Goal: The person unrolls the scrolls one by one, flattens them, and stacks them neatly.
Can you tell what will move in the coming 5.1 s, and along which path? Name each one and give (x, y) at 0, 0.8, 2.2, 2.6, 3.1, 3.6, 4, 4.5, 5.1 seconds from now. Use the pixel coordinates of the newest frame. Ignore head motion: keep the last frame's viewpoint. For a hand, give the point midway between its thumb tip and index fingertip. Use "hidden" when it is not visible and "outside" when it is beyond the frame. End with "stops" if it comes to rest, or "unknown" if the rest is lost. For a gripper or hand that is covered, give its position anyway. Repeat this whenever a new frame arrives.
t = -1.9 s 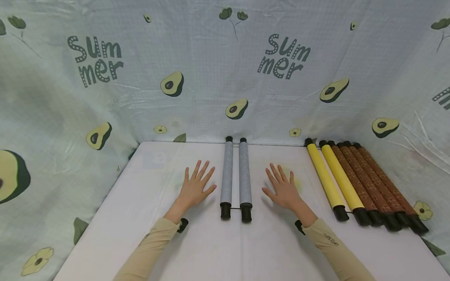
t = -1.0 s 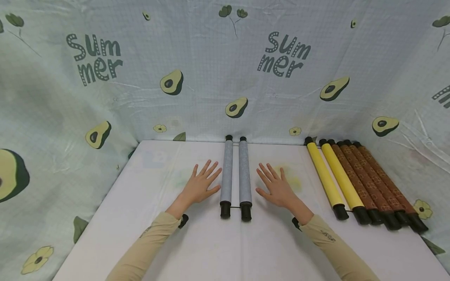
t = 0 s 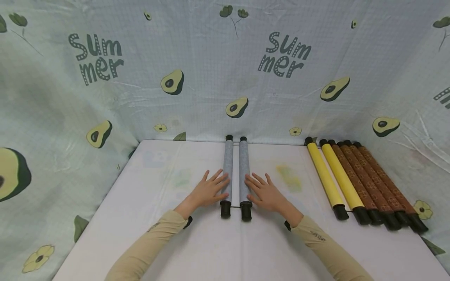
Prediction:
left hand: (226, 186) (228, 193) (222, 196) (219, 195) (217, 194) (211, 198) (209, 198) (205, 200) (201, 198)
right hand: (243, 188) (241, 193) (246, 195) (247, 194) (250, 194) (251, 199) (255, 199) (259, 201) (264, 203)

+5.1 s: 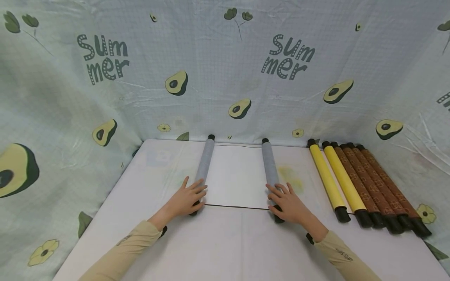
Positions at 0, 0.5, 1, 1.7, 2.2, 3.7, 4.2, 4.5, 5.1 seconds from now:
left hand: (203, 198) (200, 200) (194, 203) (192, 203) (189, 203) (176, 197) (173, 198) (172, 198) (169, 200)
right hand: (266, 203) (268, 203) (271, 207) (274, 206) (276, 208) (286, 204) (292, 204) (294, 205) (300, 207)

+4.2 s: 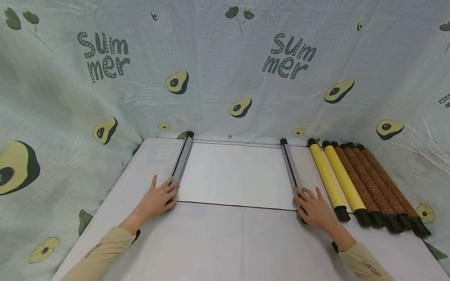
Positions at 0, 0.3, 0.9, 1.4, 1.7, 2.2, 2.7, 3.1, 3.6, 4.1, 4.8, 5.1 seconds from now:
left hand: (174, 197) (172, 196) (169, 198) (168, 203) (167, 203) (168, 201) (171, 199) (176, 197) (187, 196) (204, 204) (221, 211) (219, 214)
right hand: (292, 203) (295, 204) (300, 206) (301, 212) (302, 213) (302, 209) (302, 207) (310, 200) (322, 196) (328, 197) (331, 195) (331, 193)

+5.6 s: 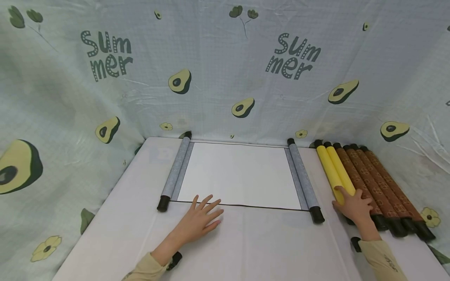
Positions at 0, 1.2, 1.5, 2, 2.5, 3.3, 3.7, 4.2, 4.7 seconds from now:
yellow scroll with black ends: (340, 179) (341, 180) (341, 176) (326, 170) (307, 169) (271, 175) (259, 180) (253, 185) (251, 187)
right hand: (333, 195) (336, 192) (334, 190) (323, 189) (306, 189) (273, 194) (263, 200) (257, 205) (256, 211)

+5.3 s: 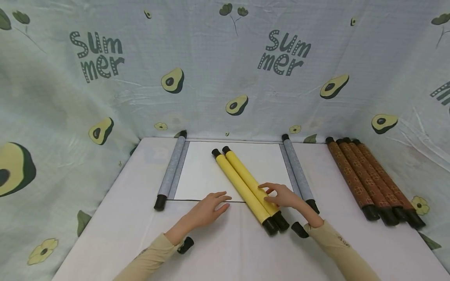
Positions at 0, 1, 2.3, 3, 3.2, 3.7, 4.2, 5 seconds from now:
left hand: (228, 201) (229, 184) (225, 177) (232, 180) (234, 181) (233, 177) stops
right hand: (258, 193) (255, 176) (248, 181) (244, 181) (243, 183) (243, 181) (246, 180) (250, 181)

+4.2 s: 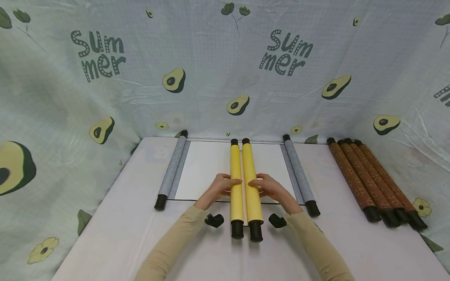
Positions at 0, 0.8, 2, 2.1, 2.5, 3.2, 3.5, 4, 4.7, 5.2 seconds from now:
left hand: (233, 179) (231, 176) (224, 170) (225, 170) (228, 173) (231, 177) (230, 176) (228, 176) stops
right hand: (247, 180) (250, 181) (256, 172) (254, 174) (253, 176) (254, 179) (255, 177) (258, 177) (258, 179) (260, 180)

